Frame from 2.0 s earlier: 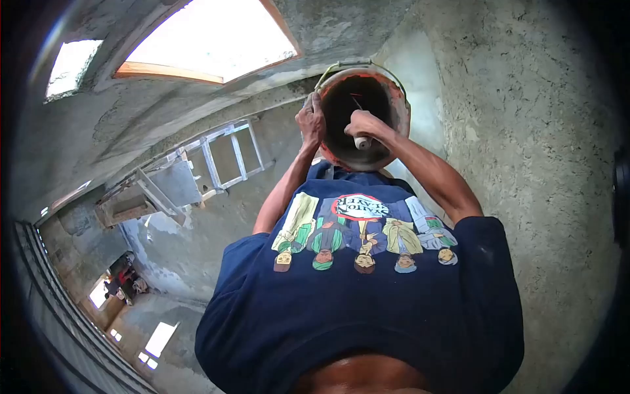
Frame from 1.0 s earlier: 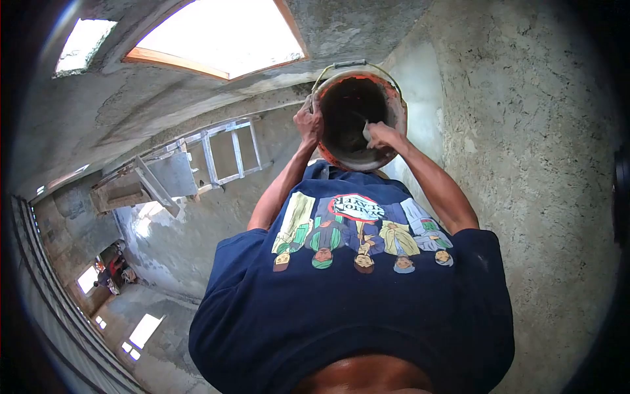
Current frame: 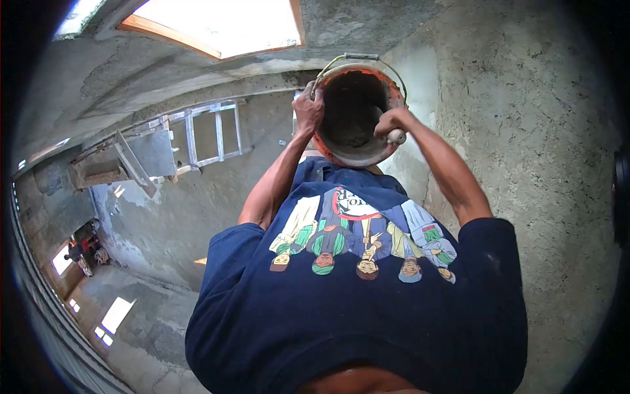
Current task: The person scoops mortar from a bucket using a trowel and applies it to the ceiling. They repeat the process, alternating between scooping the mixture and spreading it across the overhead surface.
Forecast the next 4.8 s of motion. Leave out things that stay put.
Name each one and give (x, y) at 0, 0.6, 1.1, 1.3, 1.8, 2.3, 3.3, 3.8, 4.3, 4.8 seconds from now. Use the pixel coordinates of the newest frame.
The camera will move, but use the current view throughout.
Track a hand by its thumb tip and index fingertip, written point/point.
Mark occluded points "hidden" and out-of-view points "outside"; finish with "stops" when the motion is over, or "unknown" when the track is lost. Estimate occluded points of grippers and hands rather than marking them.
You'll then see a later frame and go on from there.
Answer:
orange mortar bucket: (357, 115) (360, 116) (359, 117) (361, 115) (358, 118) (356, 118) (351, 114) (353, 115) (358, 115) (340, 104)
pointed masonry trowel: (380, 116) (350, 134) (377, 122) (349, 132) (372, 119) (388, 128) (372, 125) (380, 127) (383, 125) (372, 117)
left hand: (322, 84)/(317, 81) (331, 85)/(328, 81) (330, 82)/(325, 74) (330, 83)/(327, 78) (326, 84)/(324, 80) (325, 82)/(322, 80) (316, 77)/(304, 78) (333, 95)/(326, 89) (382, 113)/(364, 106) (380, 98)/(357, 111)
right hand: (381, 136)/(388, 138) (358, 121)/(362, 125) (381, 116)/(376, 132) (349, 121)/(348, 134) (372, 112)/(370, 127) (383, 153)/(393, 151) (385, 153)/(400, 145) (382, 146)/(400, 133) (389, 142)/(402, 134) (382, 129)/(399, 111)

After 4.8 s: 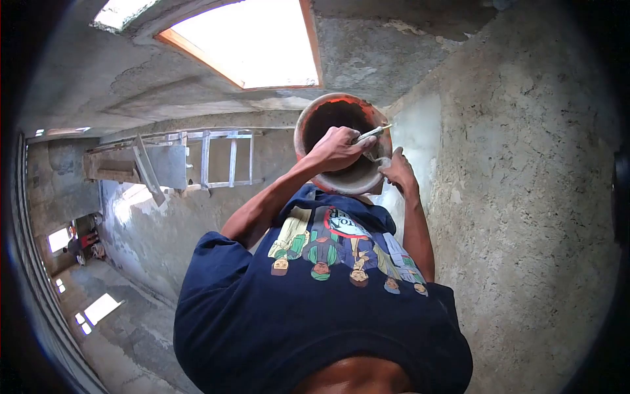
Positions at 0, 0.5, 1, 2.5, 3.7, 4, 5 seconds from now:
orange mortar bucket: (344, 144) (321, 154) (319, 155) (326, 154) stops
pointed masonry trowel: (373, 159) (348, 150) (345, 147) (340, 160) outside hidden hidden
left hand: (375, 140)/(355, 150) (323, 142)/(317, 159) (272, 125)/(268, 139) (284, 119)/(279, 137) (278, 124)/(277, 139) stops
right hand: (381, 170)/(398, 154) (366, 161)/(375, 134) (366, 159)/(375, 136) (366, 177)/(366, 169) outside unknown

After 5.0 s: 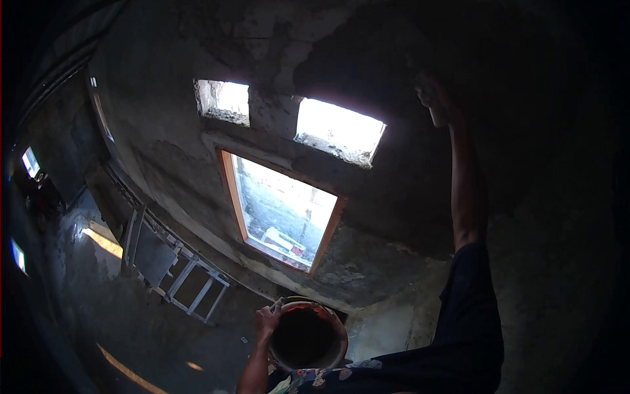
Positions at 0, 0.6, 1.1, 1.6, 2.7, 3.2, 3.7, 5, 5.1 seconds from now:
pointed masonry trowel: (417, 77) (392, 50) (416, 93) (384, 75) (376, 89) (387, 51) (399, 60) (358, 184) (359, 234)
right hand: (425, 75)/(415, 75) (389, 41)/(395, 35) (410, 84)/(415, 97) (376, 65)/(384, 65) (370, 78)/(375, 73) (384, 46)/(397, 41) (393, 57)/(395, 57) (378, 204)/(370, 212) (366, 248)/(367, 256)

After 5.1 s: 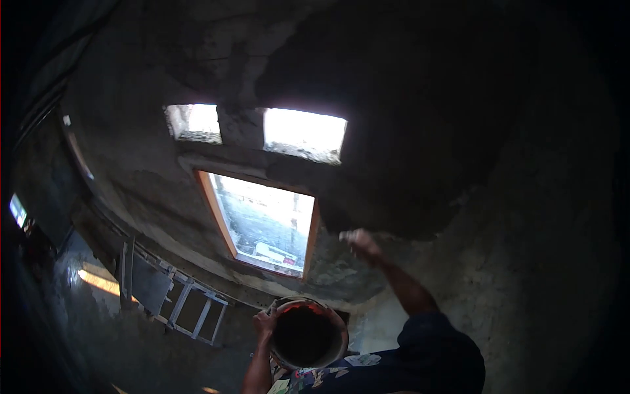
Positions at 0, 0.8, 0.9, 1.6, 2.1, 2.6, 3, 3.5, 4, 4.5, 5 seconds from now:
orange mortar bucket: (307, 334) (304, 335) (305, 336) (317, 335) (344, 337) (355, 345) (350, 345) (347, 347) (351, 349) (355, 351) (360, 352)
pointed masonry trowel: (337, 225) (314, 346) (308, 344) (313, 337) (344, 346) (355, 352) (354, 350) (355, 350) (359, 358) (340, 359) (343, 360)
left hand: (276, 307)/(268, 317) (274, 306)/(268, 315) (275, 306)/(269, 314) (324, 320)/(310, 331) (364, 328)/(353, 340) (363, 331)/(352, 344) (333, 310)/(325, 317) (329, 316)/(317, 320) (333, 320)/(321, 324) (338, 325)/(324, 329) (345, 327)/(327, 331)
right hand: (346, 236)/(348, 245) (331, 357)/(333, 348) (323, 357)/(323, 350) (321, 356)/(325, 349) (347, 362)/(352, 356) (358, 370)/(365, 362) (356, 370)/(363, 363) (357, 370)/(367, 364) (366, 372)/(372, 370) (340, 365)/(342, 370) (340, 377)/(340, 382)

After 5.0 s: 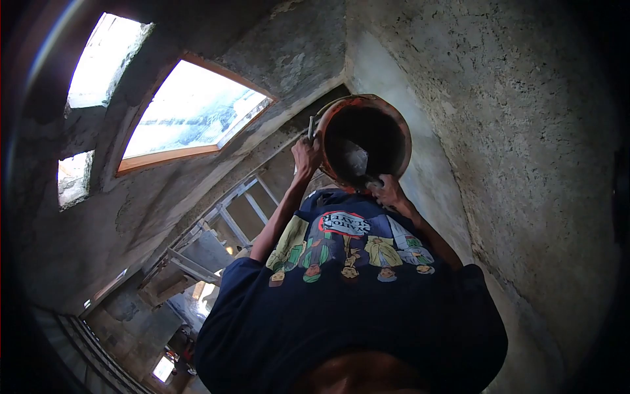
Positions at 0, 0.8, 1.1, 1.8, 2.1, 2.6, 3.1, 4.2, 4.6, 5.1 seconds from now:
orange mortar bucket: (363, 143) (347, 147) (342, 149) (338, 148) (333, 150) (328, 150) (329, 148) (330, 148) (345, 147) (349, 145)
pointed masonry trowel: (355, 162) (323, 21) outside outside outside (279, 1) outside outside (282, 36) (360, 130)
left hand: (322, 132)/(313, 148) (303, 143)/(299, 154) (302, 144)/(298, 154) (303, 144)/(299, 153) (302, 145)/(299, 153) (301, 146)/(299, 155) (302, 144)/(300, 153) stops
right hand: (367, 184)/(374, 187) (334, 59)/(335, 61) (303, 19)/(303, 22) (293, 2)/(302, 7) (279, 9)/(289, 8) (260, 23)/(270, 14) (261, 9)/(271, 6) (259, 9)/(269, 5) (299, 64)/(299, 57) (394, 155)/(398, 137)

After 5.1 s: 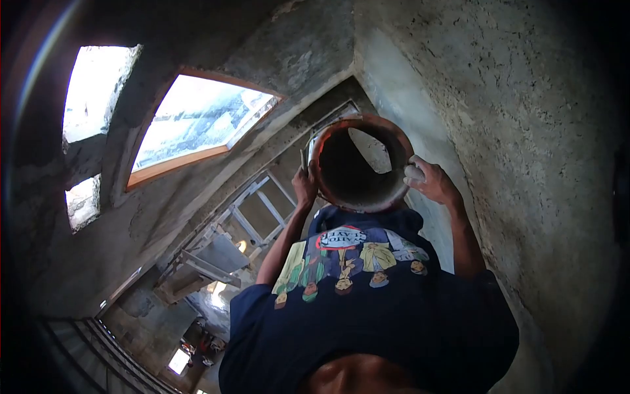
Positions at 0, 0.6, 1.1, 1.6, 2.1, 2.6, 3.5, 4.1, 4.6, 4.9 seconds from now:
orange mortar bucket: (362, 164) (365, 164) (363, 165) (363, 167) (354, 168) (348, 171) (344, 167) (346, 168) (352, 164) (359, 164)
pointed masonry trowel: (374, 153) (352, 173) (358, 183) (355, 77) (309, 4) (275, 5) outside outside (298, 24) (352, 115)
right hand: (409, 181)/(413, 160) (369, 192)/(375, 185) (387, 210)/(392, 198) (365, 126)/(368, 116) (308, 37)/(315, 31) (258, 38)/(266, 22) (262, 10)/(277, 2) (273, 4)/(289, 1) (288, 42)/(304, 26) (381, 166)/(376, 157)

